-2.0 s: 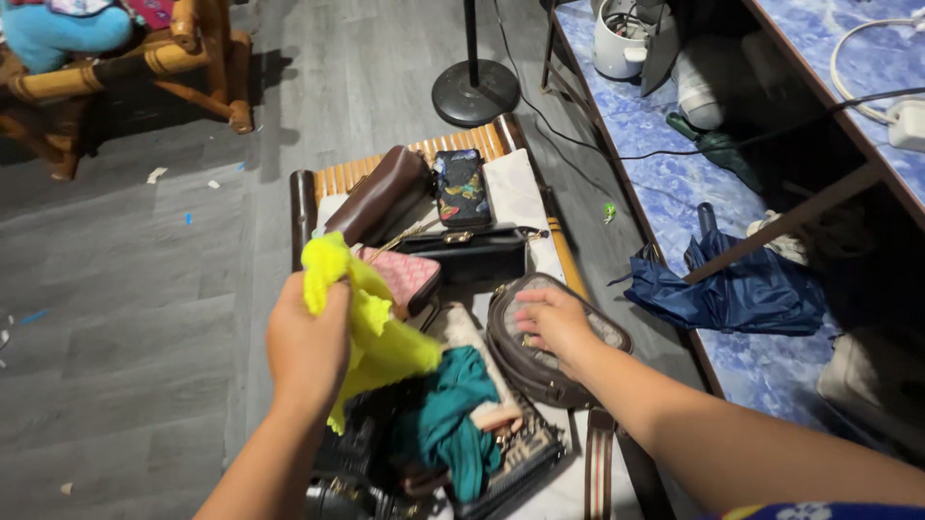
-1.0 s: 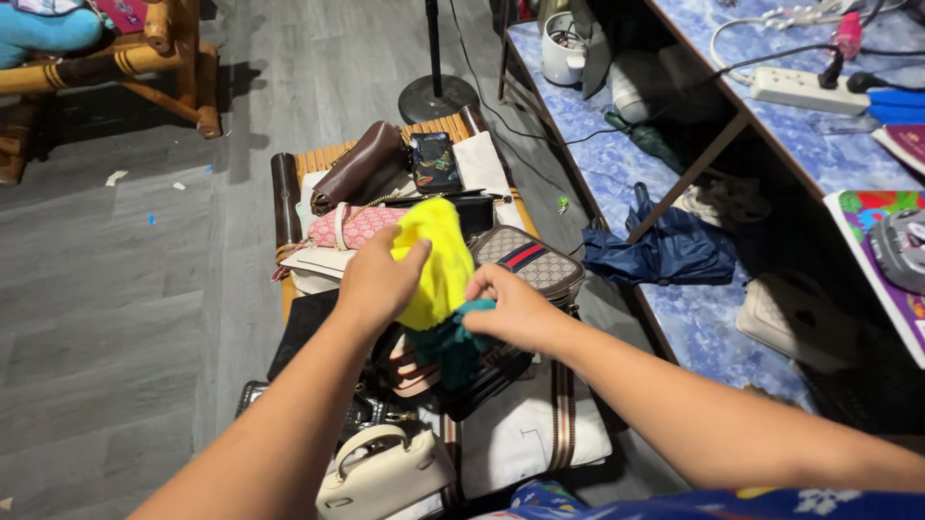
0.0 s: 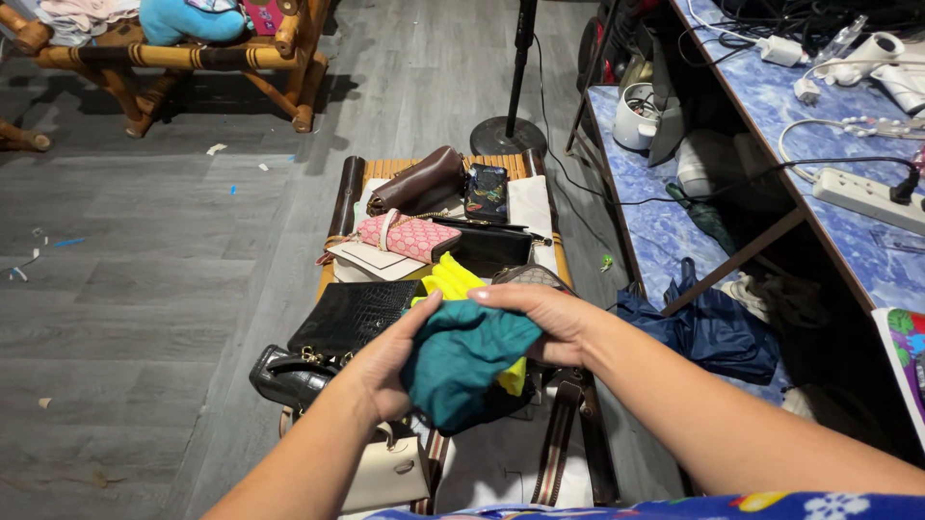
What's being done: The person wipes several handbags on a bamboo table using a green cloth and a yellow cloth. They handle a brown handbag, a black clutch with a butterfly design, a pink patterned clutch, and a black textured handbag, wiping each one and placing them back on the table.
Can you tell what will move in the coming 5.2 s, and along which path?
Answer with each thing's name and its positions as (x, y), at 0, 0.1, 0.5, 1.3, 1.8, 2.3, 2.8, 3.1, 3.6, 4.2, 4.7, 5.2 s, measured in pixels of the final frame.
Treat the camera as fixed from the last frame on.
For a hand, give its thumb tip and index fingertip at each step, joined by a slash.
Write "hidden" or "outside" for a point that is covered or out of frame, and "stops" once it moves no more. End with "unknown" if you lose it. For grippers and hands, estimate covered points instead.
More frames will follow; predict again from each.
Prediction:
yellow cloth: (462, 289) (486, 336) (479, 320) (493, 326) stops
green cloth: (462, 355) (432, 342) (366, 270) (368, 260) (376, 266) (426, 256) (467, 244) (518, 244) (510, 249) (606, 292) (639, 307) (589, 320)
pink patterned clutch: (409, 235) (409, 235) (409, 235) (422, 239) (441, 242) (525, 256) (580, 301) (611, 296) (599, 317) (552, 284) (595, 303) (643, 324)
left hand: (434, 295)/(471, 318) (414, 284)/(447, 299) (332, 211)/(367, 226) (344, 207)/(372, 217) (354, 215)/(380, 221) (404, 202)/(435, 211) (452, 186)/(479, 195) (540, 199)/(541, 222) (578, 240)/(554, 265) (680, 297)/(637, 343) (716, 264)/(663, 288) (670, 227)/(631, 264)
right hand: (481, 292)/(464, 296) (487, 289)/(478, 286) (469, 259)/(469, 252) (438, 241)/(442, 253) (457, 246)/(465, 259) (555, 269)/(536, 255) (652, 277)/(576, 285) (661, 277)/(606, 280) (627, 270)/(567, 288) (626, 273)/(597, 288) (639, 286)/(597, 296) (622, 292)/(612, 303)

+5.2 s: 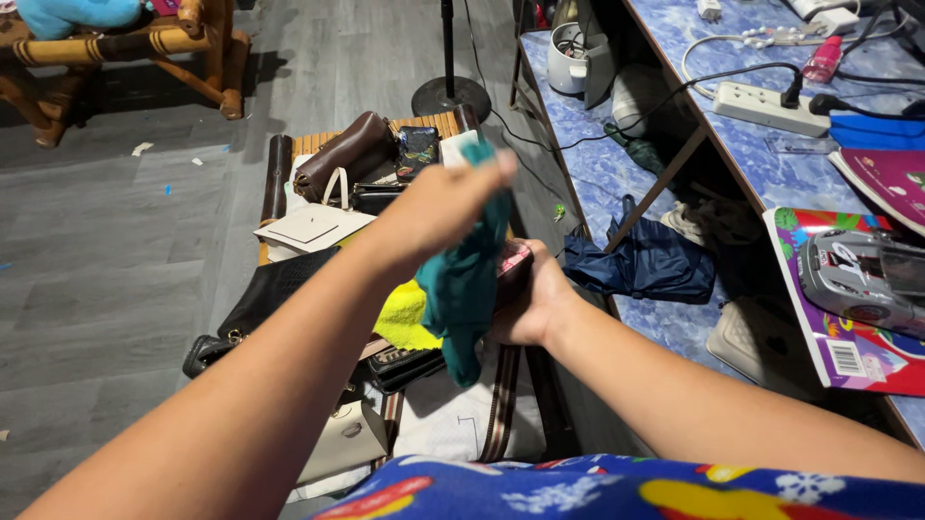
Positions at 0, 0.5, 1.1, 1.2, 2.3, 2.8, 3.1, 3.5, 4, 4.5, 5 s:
green cloth: (465, 267) (472, 251) (425, 275) (424, 274) (415, 260) (390, 170) (423, 137) (392, 134) (403, 132) (302, 139) (381, 53)
pink patterned clutch: (512, 263) (410, 259) (479, 284) (485, 288) (464, 256) (459, 197) (416, 103) (458, 145) (471, 143) (419, 123) (428, 93)
left hand: (505, 163)/(493, 207) (500, 290)/(493, 253) (453, 243)/(433, 217) (460, 252)/(442, 226) (439, 192)/(429, 176) (438, 173)/(413, 148) (489, 145)/(465, 117) (424, 86)/(408, 62) (447, 98)/(428, 66) (333, 56)/(318, 70) (411, 75)/(365, 27)
right hand: (494, 236)/(480, 247) (507, 246)/(461, 262) (492, 241)/(449, 268) (492, 242)/(449, 267) (480, 204)/(436, 232) (463, 169)/(412, 196) (489, 125)/(433, 147) (491, 106)/(430, 124) (488, 93)/(437, 115) (499, 60)/(420, 108) (466, 21)/(381, 64)

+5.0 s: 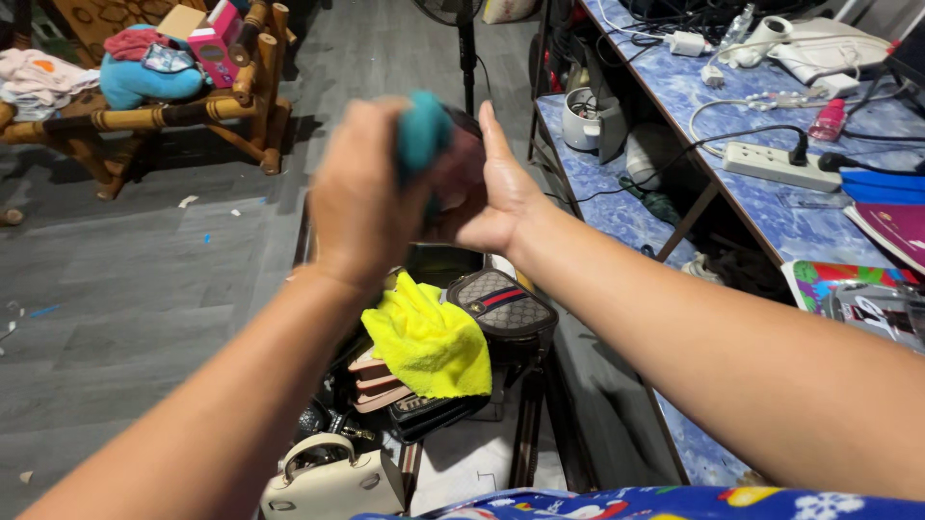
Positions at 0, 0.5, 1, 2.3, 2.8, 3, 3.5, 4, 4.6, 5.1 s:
yellow cloth: (428, 338) (428, 338) (428, 338) (428, 338) (428, 338) (428, 338) (440, 345) (418, 305) (427, 200) (424, 202)
green cloth: (421, 139) (436, 182) (440, 210) (415, 241) (373, 243) (349, 226) (315, 321) stops
pink patterned clutch: (457, 166) (501, 146) (488, 193) (504, 232) (497, 232) (532, 254) (531, 282) (529, 287) (481, 247) (454, 254)
left hand: (444, 154)/(408, 118) (484, 137)/(480, 101) (468, 143)/(451, 108) (475, 136)/(465, 108) (372, 150)/(356, 183) (355, 170)/(338, 185) (416, 364)/(427, 319) (396, 266)/(405, 271) (426, 142)/(436, 155) (438, 148)/(420, 119)
right hand: (490, 106)/(415, 140) (502, 96)/(455, 118) (488, 138)/(461, 210) (498, 167)/(447, 189) (541, 199)/(477, 214) (562, 211)/(509, 222) (565, 247)/(513, 254) (560, 247)/(507, 256) (501, 168)/(448, 181) (466, 179)/(421, 192)

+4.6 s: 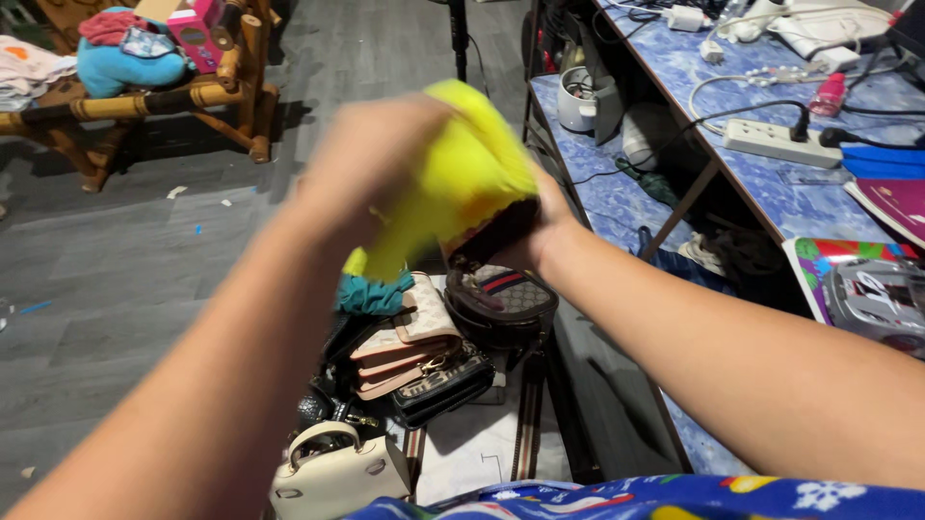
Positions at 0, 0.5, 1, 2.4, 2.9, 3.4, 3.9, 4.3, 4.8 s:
yellow cloth: (451, 173) (438, 180) (442, 242) (470, 225) (400, 232) (357, 225) (379, 238) (411, 256) (387, 332)
pink patterned clutch: (488, 228) (462, 235) hidden hidden (517, 266) (454, 288) (447, 292) (454, 295) (490, 247)
left hand: (435, 118)/(443, 132) (444, 126)/(424, 96) (513, 205)/(487, 175) (524, 239)/(517, 222) (480, 188)/(432, 157) (378, 163)/(396, 181) (388, 167)/(416, 199) (421, 208)/(416, 239) (448, 255)/(458, 280)
right hand: (509, 146)/(454, 161) (474, 158)/(427, 172) (518, 199)/(473, 168) (503, 187)/(472, 198) (489, 179)/(433, 200) (470, 224)/(429, 245) (467, 233)/(429, 246) (472, 229)/(450, 245) (516, 209)/(486, 213)

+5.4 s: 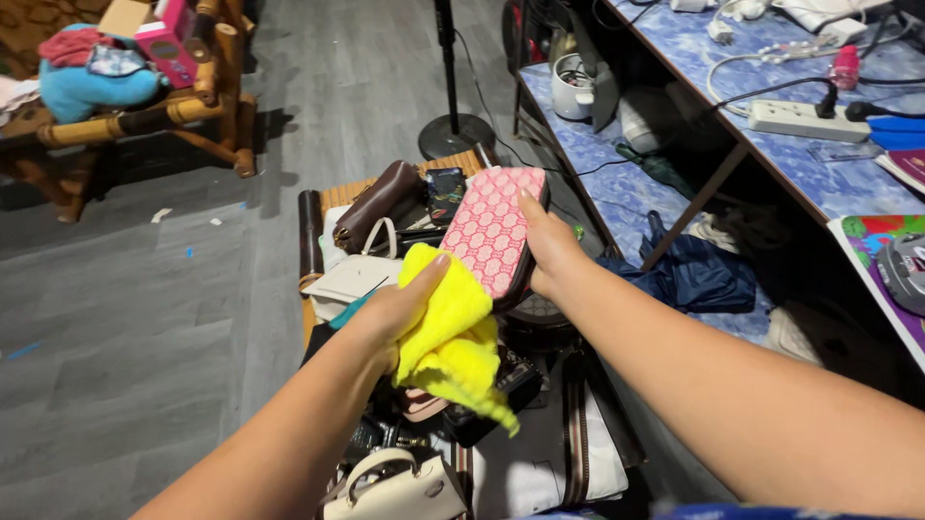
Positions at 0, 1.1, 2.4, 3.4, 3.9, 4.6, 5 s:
yellow cloth: (448, 329) (441, 202) (446, 216) (393, 199) (449, 278) (549, 262) (484, 319)
green cloth: (356, 306) (356, 306) (356, 306) (356, 306) (356, 306) (401, 281) (388, 228)
pink patterned clutch: (494, 231) (446, 159) (447, 185) stops
left hand: (444, 256)/(463, 292) (419, 165)/(433, 182) (443, 186)/(443, 200) (386, 163)/(397, 177) (429, 227)/(439, 248) (390, 265)/(390, 268) (353, 186)/(382, 193)
right hand: (522, 193)/(498, 200) (488, 212)/(475, 222) (478, 234)/(469, 244) (482, 274)/(479, 267) (463, 246)/(436, 254) (561, 253)/(578, 233) (495, 300)/(497, 277)

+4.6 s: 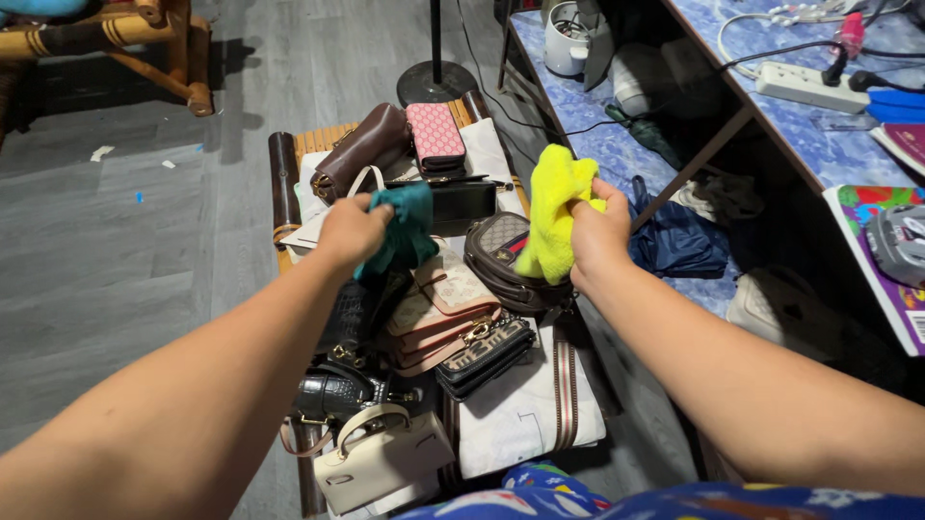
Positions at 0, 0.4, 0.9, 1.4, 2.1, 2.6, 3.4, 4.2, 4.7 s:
yellow cloth: (558, 209) (492, 268) (484, 321) (478, 329) stops
green cloth: (400, 228) (392, 163) (388, 205) (367, 207) (296, 219) (335, 172) (418, 257) (364, 288) (346, 368)
black textured handbag: (361, 315) (361, 315) (361, 315) (361, 315) (366, 291) (428, 241) (503, 234) (477, 249) (468, 247)
left hand: (390, 210)/(389, 214) (361, 112)/(390, 124) (372, 155)/(389, 168) (364, 175)/(367, 172) (281, 177)/(287, 177) (344, 142)/(342, 142) (425, 246)/(418, 249) (330, 267)/(342, 268) (303, 319)/(323, 337)
right hand: (571, 200)/(588, 180) (503, 248)/(503, 225) (450, 295)/(441, 291) (377, 291)/(385, 295) (390, 289)/(394, 287) (456, 255)/(436, 246) (512, 258)/(496, 244) (493, 257)/(477, 254) (482, 245)/(468, 250)

